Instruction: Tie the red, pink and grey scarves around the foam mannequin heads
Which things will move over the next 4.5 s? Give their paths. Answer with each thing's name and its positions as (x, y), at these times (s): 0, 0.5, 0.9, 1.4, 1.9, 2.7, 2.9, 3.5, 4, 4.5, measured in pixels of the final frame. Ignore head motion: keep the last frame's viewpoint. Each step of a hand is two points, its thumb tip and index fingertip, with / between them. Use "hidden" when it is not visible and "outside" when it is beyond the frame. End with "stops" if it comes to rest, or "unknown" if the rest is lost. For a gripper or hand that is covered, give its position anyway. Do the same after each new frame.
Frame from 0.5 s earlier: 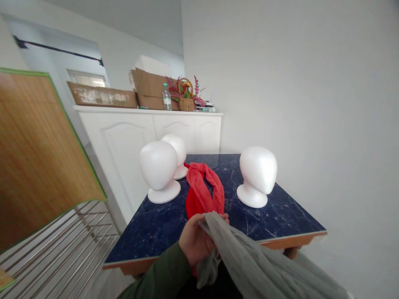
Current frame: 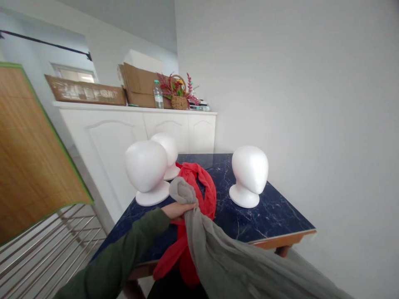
grey scarf: (226, 253) (214, 211) (199, 206) stops
white foam mannequin head: (249, 175) (249, 175) (249, 175) (249, 175) (222, 168) (118, 216) (114, 216) stops

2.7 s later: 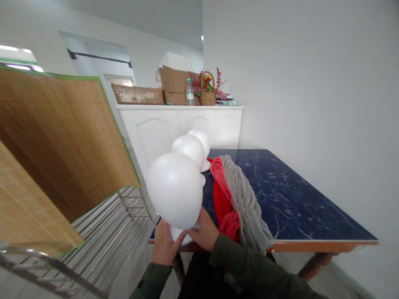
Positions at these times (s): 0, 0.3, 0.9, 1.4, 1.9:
left hand: (183, 230)/(172, 214) (180, 246)/(162, 232) (256, 188)/(256, 182) (253, 193)/(253, 188) (252, 194)/(254, 189)
right hand: (189, 232)/(190, 207) (228, 207)/(227, 194) (258, 186)/(252, 186) (250, 189)/(249, 190) (251, 193)/(251, 192)

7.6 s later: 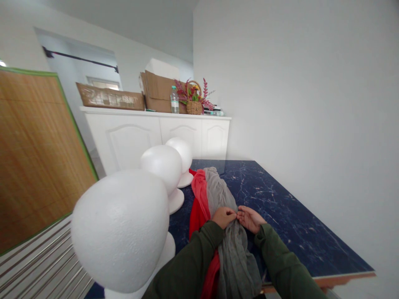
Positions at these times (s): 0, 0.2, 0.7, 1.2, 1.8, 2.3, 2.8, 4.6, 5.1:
white foam mannequin head: (122, 233) (122, 233) (122, 233) (122, 233) (122, 233) (122, 233) (122, 233) (128, 236) (253, 192)
left hand: (235, 215)/(238, 218) (235, 215)/(238, 218) (235, 215)/(237, 218) (235, 216)/(237, 218) (236, 216)/(236, 218) (236, 216)/(236, 216) (236, 216)/(236, 216) (146, 272)/(120, 247) unknown
right hand: (240, 209)/(240, 208) (240, 209)/(240, 208) (241, 208)/(240, 208) (238, 214)/(239, 209) (238, 217)/(239, 210) (250, 204)/(252, 205) (250, 204)/(252, 207) (247, 205)/(249, 208) (245, 223)/(241, 207)

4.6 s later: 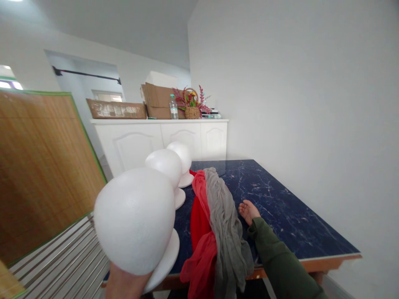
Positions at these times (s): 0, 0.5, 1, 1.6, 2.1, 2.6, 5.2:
grey scarf: (226, 220) (226, 220) (226, 220) (217, 216) (209, 220) (198, 218) (279, 205)
white foam mannequin head: (137, 226) (241, 185) (264, 180) (257, 180) stops
right hand: (242, 200)/(244, 202) (236, 213)/(234, 200) (253, 197)/(258, 190) (247, 210)/(259, 205) (224, 214)/(226, 215) (217, 213)/(213, 221) unknown

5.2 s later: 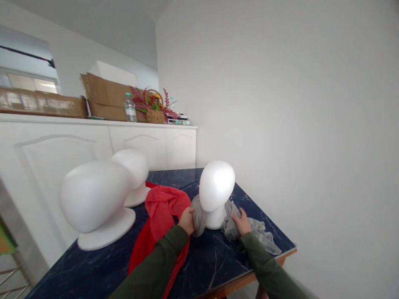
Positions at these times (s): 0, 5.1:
grey scarf: (231, 221) (223, 188)
left hand: (198, 210)/(205, 211) (209, 222)/(207, 221)

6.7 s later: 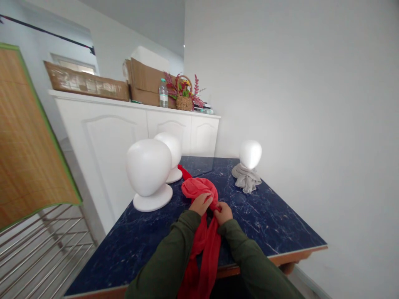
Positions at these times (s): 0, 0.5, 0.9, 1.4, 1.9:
pink scarf: (203, 193) (211, 193) (218, 194) (220, 202) (225, 213)
left hand: (211, 198)/(214, 195) (209, 201)/(211, 201) (214, 208)/(210, 204) (209, 194)/(203, 190) (203, 172)/(209, 174)
right hand: (216, 210)/(214, 210) (221, 200)/(222, 198) (231, 197)/(228, 198) (231, 206)/(231, 199) (243, 230)/(242, 213)

